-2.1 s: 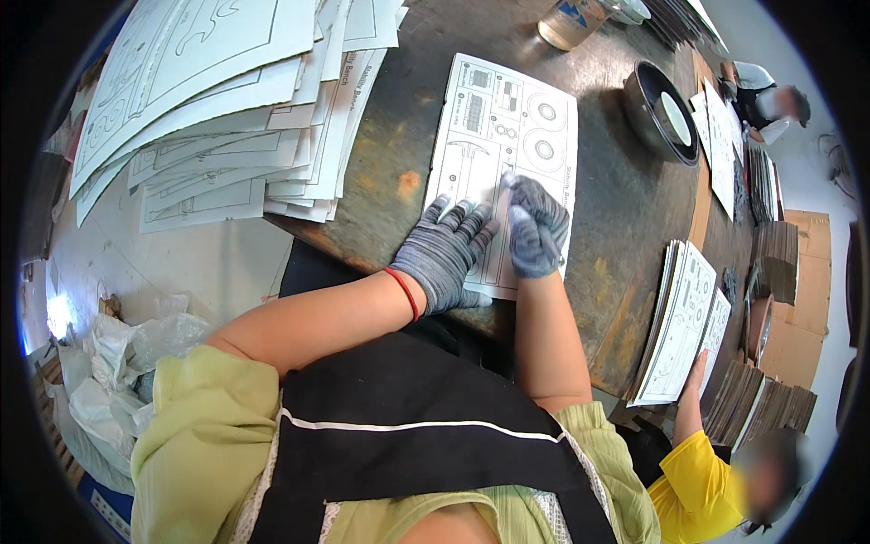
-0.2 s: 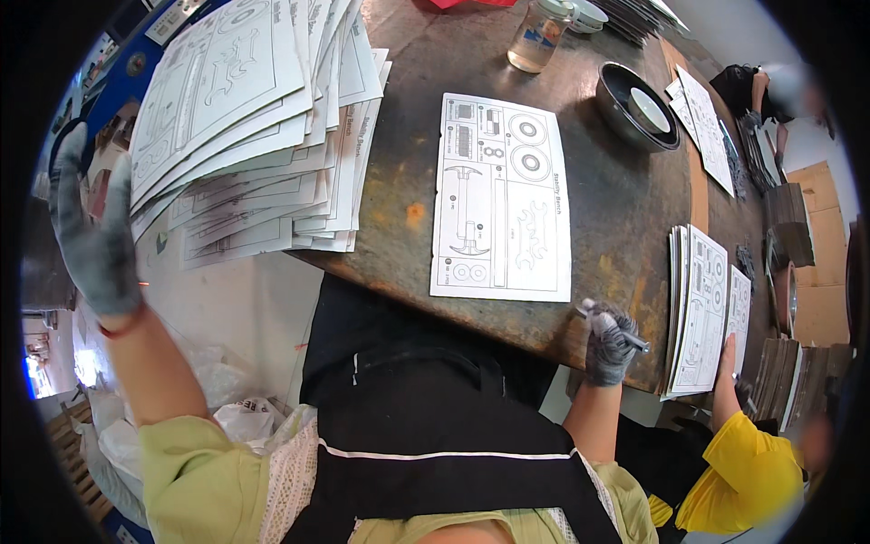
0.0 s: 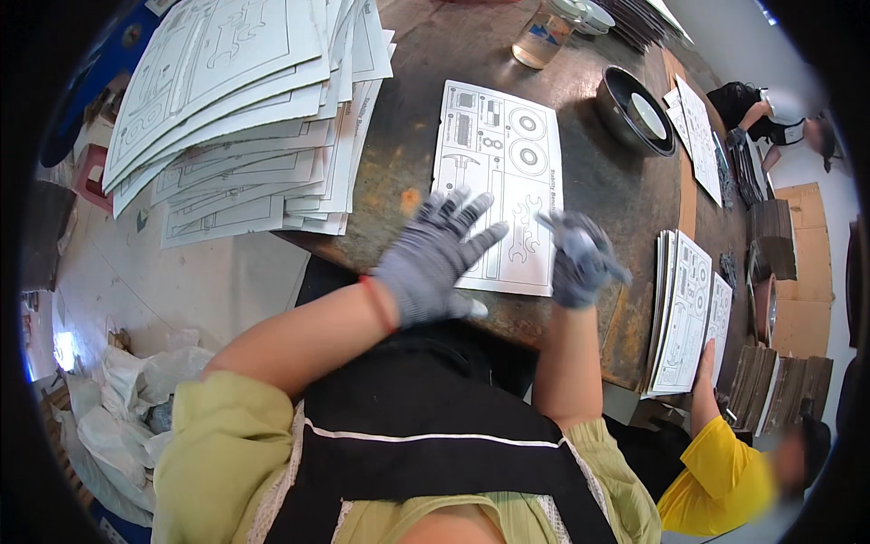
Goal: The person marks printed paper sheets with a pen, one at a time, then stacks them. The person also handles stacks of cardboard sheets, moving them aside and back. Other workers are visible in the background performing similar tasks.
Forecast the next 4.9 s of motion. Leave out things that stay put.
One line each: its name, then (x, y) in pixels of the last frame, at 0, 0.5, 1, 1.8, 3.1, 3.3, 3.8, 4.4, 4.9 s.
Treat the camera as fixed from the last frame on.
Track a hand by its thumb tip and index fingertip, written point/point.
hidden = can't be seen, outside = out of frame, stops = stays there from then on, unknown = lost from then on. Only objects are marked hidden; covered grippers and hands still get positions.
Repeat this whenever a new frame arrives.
silver metal pen-like tool: (585, 249) (530, 198) (529, 325) (587, 298) (551, 190) (542, 198) (535, 246) (610, 272) (580, 265)
printed cardboard sheet: (498, 186) (498, 186) (498, 186) (508, 187) (210, 62) stops
printed cardboard sheet: hidden hidden hidden hidden (501, 186) (501, 186) (501, 186) (502, 193) (542, 134)
left hand: (478, 295)/(499, 228) (489, 289)/(487, 231) (485, 290)/(478, 227) (446, 258)/(444, 244) (491, 297)/(492, 233) (490, 292)/(491, 235) (497, 283)/(491, 227) (464, 272)/(450, 208) (465, 224)/(457, 189)
right hand: (581, 235)/(571, 229) (518, 182)/(505, 178) (514, 314)/(505, 303) (571, 305)/(569, 290) (540, 177)/(537, 175) (523, 184)/(519, 175) (520, 231)/(511, 220) (582, 270)/(579, 272) (562, 275)/(563, 265)

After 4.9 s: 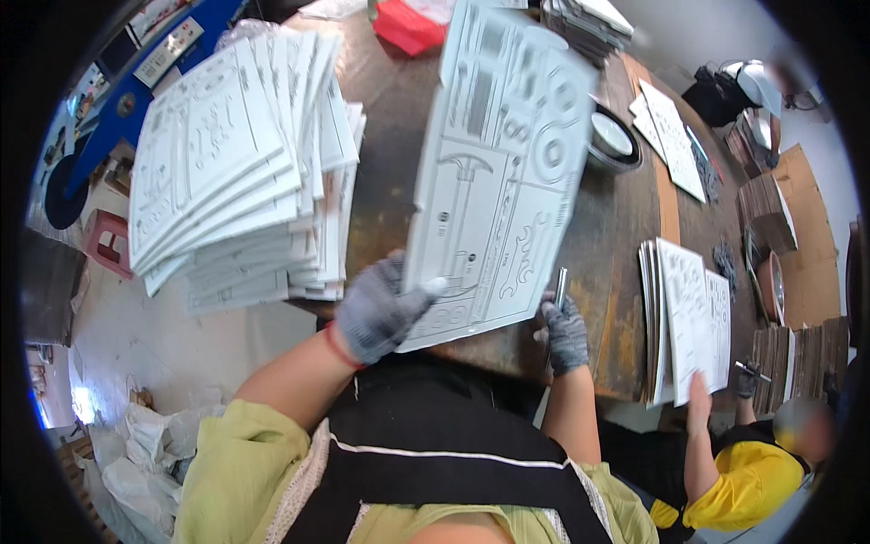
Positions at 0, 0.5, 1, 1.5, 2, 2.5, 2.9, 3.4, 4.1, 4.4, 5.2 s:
silver metal pen-like tool: (560, 292) (537, 188) hidden hidden hidden hidden hidden hidden hidden hidden hidden
tall stack of printed cardboard sheets: (245, 177) (245, 177) (242, 170) (231, 152) (337, 96) (403, 126) (376, 166) (393, 179) (369, 166) (372, 164) (370, 50)
printed cardboard sheet: (207, 143) (207, 143) (176, 186) (169, 162) hidden hidden hidden hidden hidden hidden hidden
printed cardboard sheet: (496, 184) (226, 109) (226, 109) (234, 98) hidden hidden hidden hidden hidden hidden hidden
left hand: (431, 280)/(423, 250) (115, 203)/(103, 188) (196, 263)/(217, 246) (185, 271)/(204, 244) (170, 227)/(213, 201) (290, 128)/(330, 126) (267, 124)/(268, 88) (362, 116)/(347, 57) (355, 195)/(384, 113) (364, 132)/(370, 71) (239, 103)/(288, 92)
right hand: (544, 304)/(544, 295) (552, 208)/(549, 195) (314, 81)/(319, 60) (256, 115)/(275, 75) (442, 75)/(423, 75) (488, 113)/(462, 113) (510, 107)/(487, 94) (433, 108)/(469, 62) (420, 198)/(399, 118) (427, 156)/(414, 98) (549, 94)/(505, 74)

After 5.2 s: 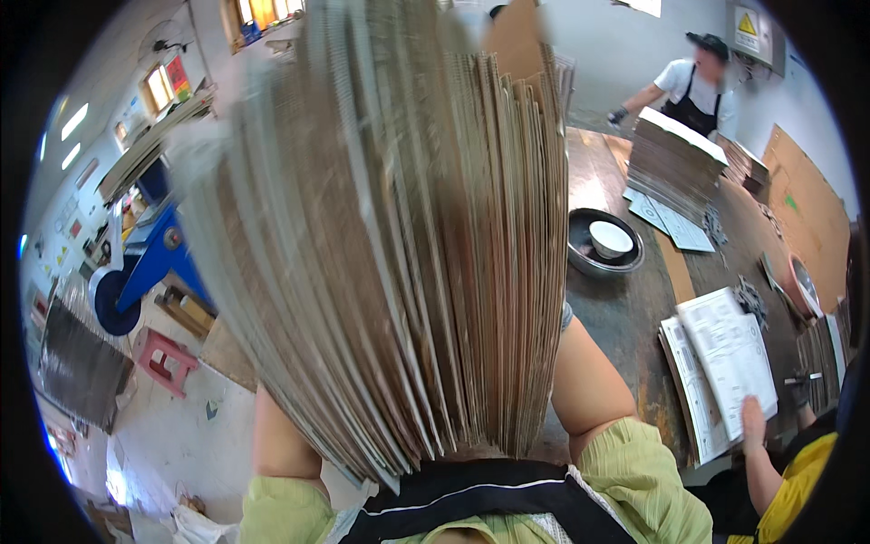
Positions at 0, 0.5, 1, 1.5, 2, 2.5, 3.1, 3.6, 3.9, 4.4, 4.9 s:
tall stack of printed cardboard sheets: (394, 245) (407, 309) (476, 358) (414, 325) (430, 328) (466, 325) (463, 319) (395, 309) (432, 365) (429, 382) (348, 374)
left hand: (304, 295)/(337, 278) (206, 275)/(282, 174) (334, 383)/(378, 303) (294, 326)/(333, 303) (255, 354)/(316, 287) (323, 355)/(372, 271) (273, 318)/(305, 287) (275, 285)/(312, 281) (328, 320)/(335, 300) (318, 362)/(366, 351) (320, 382)/(342, 375)
right hand: (535, 250)/(501, 236) (603, 225)/(528, 154) (510, 320)/(462, 283) (513, 305)/(497, 267) (538, 319)/(507, 247) (518, 360)/(460, 268) (553, 358)/(544, 294) (459, 289)/(456, 273) (487, 322)/(480, 313) (498, 378)/(488, 355) (348, 421)/(362, 358)

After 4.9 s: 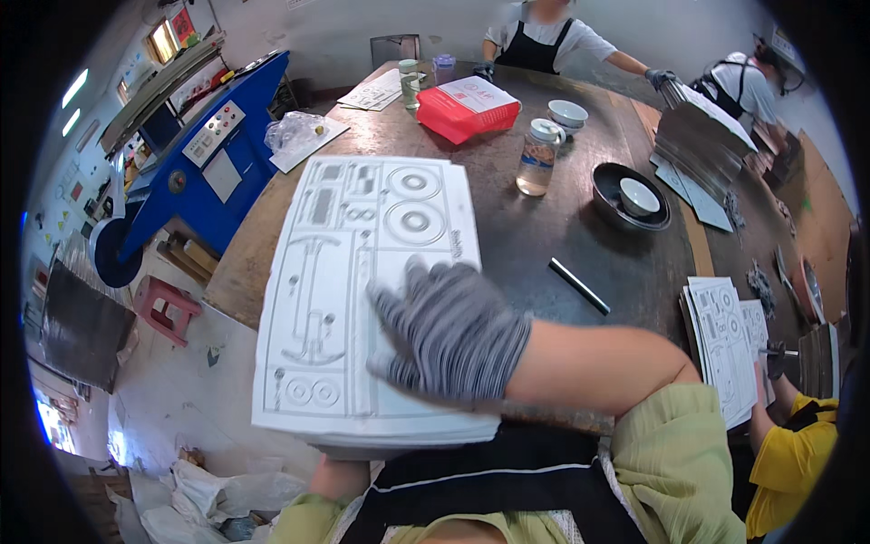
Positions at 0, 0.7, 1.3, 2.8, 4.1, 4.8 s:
silver metal pen-like tool: (579, 286) (579, 286) (579, 286) hidden hidden (672, 339)
tall stack of printed cardboard sheets: (374, 306) (351, 303) (317, 250) stops
short stack of printed cardboard sheets: hidden hidden hidden (596, 340) (587, 351) (554, 314)
printed cardboard sheet: (374, 299) (338, 289) (299, 202) stops
printed cardboard sheet: hidden hidden hidden (597, 345) (586, 351) (554, 314)
left hand: (334, 319)/(356, 312) (304, 347)/(313, 342) (278, 362)/(275, 364) (492, 290)/(518, 281) (523, 258)/(523, 253) (522, 325)/(511, 301)
right hand: (384, 356)/(400, 284) (427, 373)/(422, 339) (700, 187)/(694, 193) (699, 353)/(685, 326) (657, 411)/(655, 404) (655, 353)/(643, 359)

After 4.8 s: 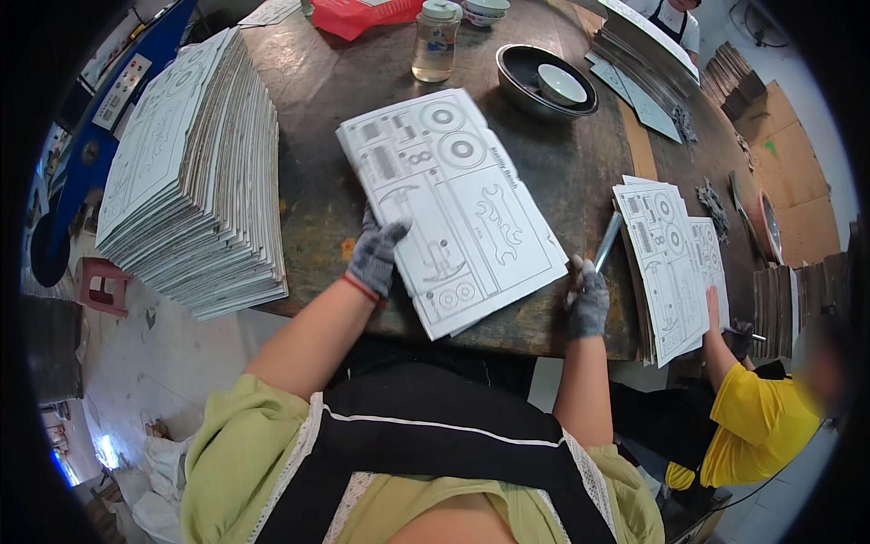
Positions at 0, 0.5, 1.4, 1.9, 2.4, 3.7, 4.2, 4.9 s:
silver metal pen-like tool: (605, 245) (631, 275) (560, 207) (543, 357) (630, 277) (606, 333) (587, 324) (632, 331)
short stack of printed cardboard sheets: (451, 211) (518, 212) stops
printed cardboard sheet: (451, 211) (518, 211) (523, 209) (523, 209) (354, 160) (362, 192) stops
printed cardboard sheet: hidden hidden hidden hidden (515, 209) (519, 216) (526, 213) (369, 175)
left hand: (406, 225)/(397, 197) (473, 205)/(457, 168) (517, 318)/(519, 253) (517, 317)/(508, 249) (311, 247)/(337, 213) (461, 261)/(447, 262) (451, 262)/(438, 260) (308, 230)/(299, 198)
right hand: (585, 260)/(571, 267) (625, 299)/(615, 299) (552, 200)/(543, 198) (527, 341)/(528, 332) (648, 276)/(656, 271) (608, 331)/(596, 327) (577, 332)/(584, 315) (617, 310)/(602, 307)

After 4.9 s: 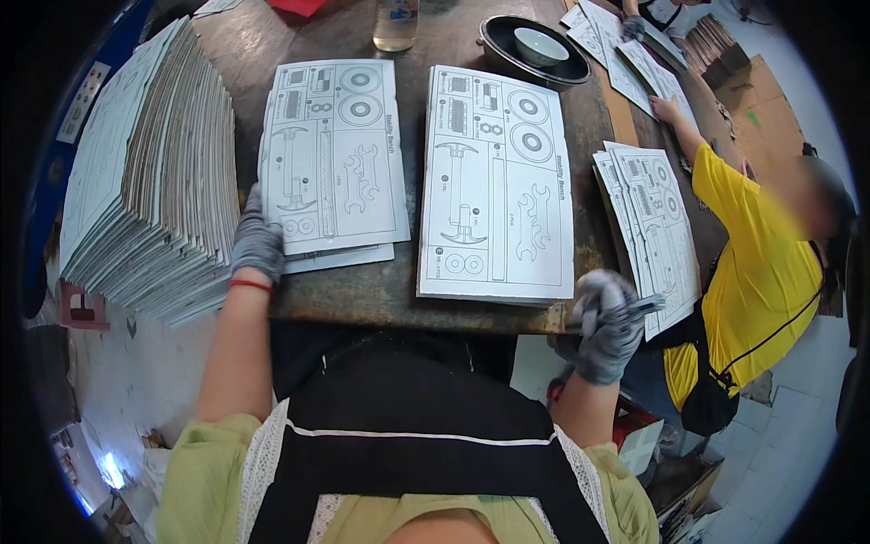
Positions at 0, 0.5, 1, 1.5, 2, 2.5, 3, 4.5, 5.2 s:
silver metal pen-like tool: (625, 313) (564, 201) (540, 243) (657, 319) (569, 180) (537, 186) (567, 325) (538, 172) (569, 311)
printed cardboard sheet: (496, 182) (496, 182) (496, 182) (513, 174) (330, 171) (330, 171) (330, 171) hidden hidden
printed cardboard sheet: hidden hidden hidden hidden (497, 178) (497, 178) (502, 188) (337, 169) (337, 169)
left hand: (273, 217)/(261, 184) (488, 299)/(486, 225) (493, 293)/(484, 221) (458, 263)/(462, 207) (424, 271)/(431, 213) (492, 285)/(486, 211) (468, 260)/(447, 195) (491, 290)/(489, 220) (492, 287)/(486, 222)
right hand: (607, 288)/(591, 284) (572, 195)/(553, 196) (523, 238)/(520, 222) (678, 359)/(659, 341) (600, 175)/(562, 173) (515, 167)/(509, 166) (541, 311)/(546, 310) (538, 163)/(521, 155) (582, 325)/(572, 330)

